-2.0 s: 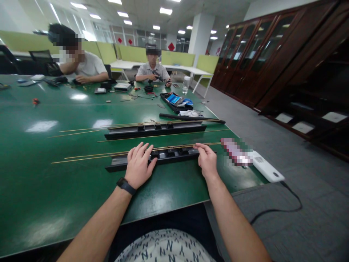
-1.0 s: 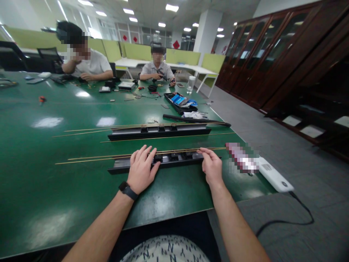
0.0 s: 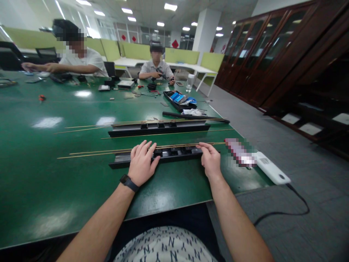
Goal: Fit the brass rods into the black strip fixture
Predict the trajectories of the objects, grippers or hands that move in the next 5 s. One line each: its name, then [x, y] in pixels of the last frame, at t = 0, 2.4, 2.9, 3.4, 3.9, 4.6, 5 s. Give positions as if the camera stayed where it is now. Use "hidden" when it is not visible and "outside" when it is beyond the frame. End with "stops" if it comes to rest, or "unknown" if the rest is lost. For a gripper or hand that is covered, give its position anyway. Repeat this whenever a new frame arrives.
long thin brass rod: [143, 151] hidden [144, 150] [148, 149] [148, 149] [151, 149] [152, 149]

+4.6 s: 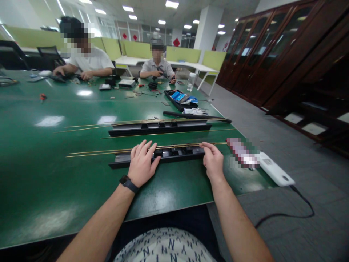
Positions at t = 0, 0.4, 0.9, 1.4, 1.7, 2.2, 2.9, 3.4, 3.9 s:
long thin brass rod: [151, 149] [152, 149] [155, 149] [159, 148] [159, 148] [161, 149] [160, 149] [157, 149] [160, 149]

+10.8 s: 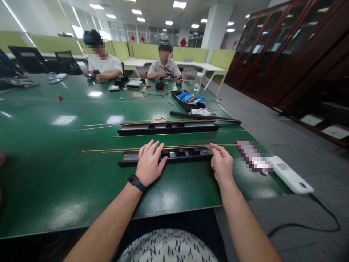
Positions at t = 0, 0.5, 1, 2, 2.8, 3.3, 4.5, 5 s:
long thin brass rod: [183, 148] [186, 147] [187, 148] [192, 147] [197, 147] [201, 147] [205, 146] [206, 146]

